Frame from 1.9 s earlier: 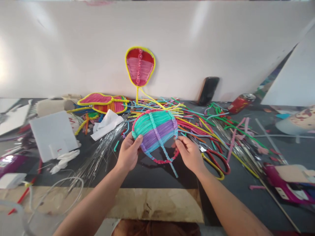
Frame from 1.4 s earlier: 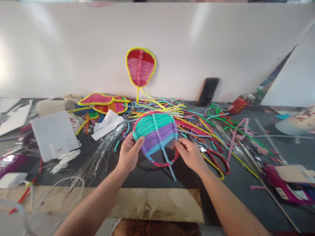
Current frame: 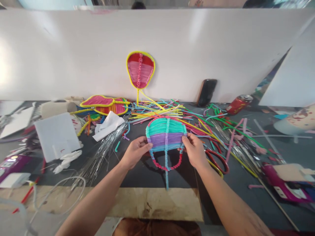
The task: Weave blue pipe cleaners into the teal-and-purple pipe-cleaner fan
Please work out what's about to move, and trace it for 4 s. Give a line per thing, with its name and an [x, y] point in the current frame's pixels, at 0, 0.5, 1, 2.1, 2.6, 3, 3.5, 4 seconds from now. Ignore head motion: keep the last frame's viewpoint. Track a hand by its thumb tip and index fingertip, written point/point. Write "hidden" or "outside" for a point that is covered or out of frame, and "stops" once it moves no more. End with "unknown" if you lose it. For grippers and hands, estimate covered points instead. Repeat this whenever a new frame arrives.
teal-and-purple pipe-cleaner fan: [166, 140] [163, 142] [160, 145] [158, 128] [160, 147] [164, 149] [159, 148] [159, 148]
left hand: [153, 143]/[153, 142] [151, 141]/[149, 143] [145, 137]/[143, 143] [148, 155]/[148, 154] [150, 182]/[150, 189] [161, 151]/[164, 141] [141, 131]/[146, 128] [142, 132]/[146, 131]
right hand: [182, 136]/[180, 136] [183, 135]/[183, 144] [177, 139]/[178, 145] [203, 128]/[193, 130] [198, 129]/[192, 131] [191, 133]/[188, 132] [186, 136]/[181, 134] [202, 169]/[199, 155]

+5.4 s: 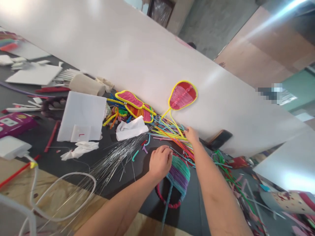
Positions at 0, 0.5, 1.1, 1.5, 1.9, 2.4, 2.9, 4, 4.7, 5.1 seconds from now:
blue pipe cleaner: hidden [221, 123] [204, 220] [198, 229] [198, 218] [196, 213] [199, 218] [216, 202] [192, 198] [184, 188]
left hand: [171, 153]/[174, 154] [171, 152]/[173, 152] [161, 146]/[164, 144] [170, 151]/[173, 151] outside unknown

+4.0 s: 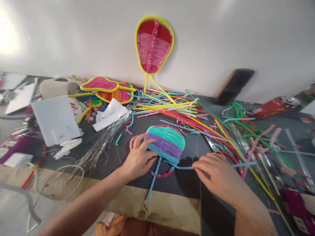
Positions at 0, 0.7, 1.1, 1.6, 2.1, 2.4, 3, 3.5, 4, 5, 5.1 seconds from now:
blue pipe cleaner: [207, 167] [181, 166] [170, 160] [167, 157] [177, 161] [172, 160] [167, 158] stops
left hand: [154, 155]/[157, 158] [153, 155]/[154, 157] [151, 150]/[152, 154] [149, 152]/[150, 152] [147, 144]/[147, 145] [147, 142]/[144, 143] [148, 157]/[152, 147] [150, 161]/[149, 162] [152, 149]/[155, 148] [156, 155]/[160, 156] [158, 155]/[160, 155]
right hand: [198, 167]/[194, 171] [177, 165]/[177, 166] [183, 164]/[180, 162] [191, 163]/[187, 162] [210, 168]/[205, 163] [189, 162]/[186, 158] [180, 157]/[179, 159] [183, 155]/[183, 158] [181, 155]/[180, 155] [175, 157]/[175, 158] [174, 157]/[174, 159]

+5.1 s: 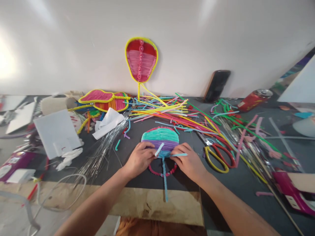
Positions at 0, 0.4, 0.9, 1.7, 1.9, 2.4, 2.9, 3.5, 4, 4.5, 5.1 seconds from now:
right hand: [171, 155]/[171, 157] [170, 154]/[169, 156] [166, 155]/[165, 156] [166, 155]/[165, 157] [166, 156]/[164, 158] [162, 154]/[162, 157] [163, 155]/[162, 158] [163, 156]/[160, 156] [166, 155]/[161, 157] [166, 155]/[160, 155] [163, 154]/[162, 157]

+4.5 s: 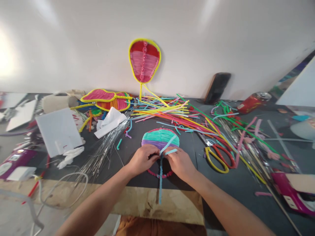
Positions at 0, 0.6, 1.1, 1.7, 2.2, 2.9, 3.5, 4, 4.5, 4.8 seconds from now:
left hand: [158, 155]/[160, 158] [158, 154]/[161, 155] [160, 152]/[159, 159] [150, 147]/[150, 148] [145, 150]/[148, 140] [155, 164]/[164, 158] [155, 164]/[164, 157] [156, 164]/[164, 157] [144, 159]/[155, 150] [139, 152]/[145, 152]
right hand: [168, 154]/[162, 155] [164, 154]/[164, 157] [165, 155]/[162, 155] [175, 163]/[174, 167] [175, 161]/[173, 164] [191, 149]/[188, 150] [179, 158]/[178, 161] [177, 157]/[176, 159] [165, 164]/[159, 157] [163, 167]/[158, 157]

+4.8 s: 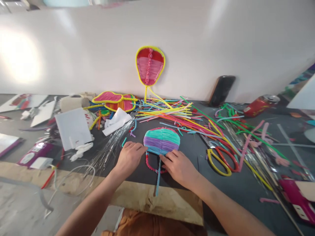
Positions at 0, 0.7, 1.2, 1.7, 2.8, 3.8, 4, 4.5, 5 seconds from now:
teal-and-purple pipe-cleaner fan: [161, 146] [161, 146] [161, 145] [161, 144] [162, 146] [163, 145] [161, 147] [156, 143] [155, 143]
left hand: [142, 150]/[147, 150] [142, 149]/[145, 151] [161, 173]/[160, 152] [161, 174]/[161, 153] [142, 161]/[141, 149] [165, 158]/[168, 159] [164, 160]/[166, 161] [162, 157]/[164, 157] [161, 156]/[162, 160]
right hand: [164, 165]/[160, 156] [163, 163]/[159, 156] [167, 161]/[161, 154] [166, 162]/[163, 155] [180, 145]/[178, 136] [185, 144]/[184, 132] [183, 144]/[178, 137] [175, 163]/[174, 162] [174, 156]/[173, 157]

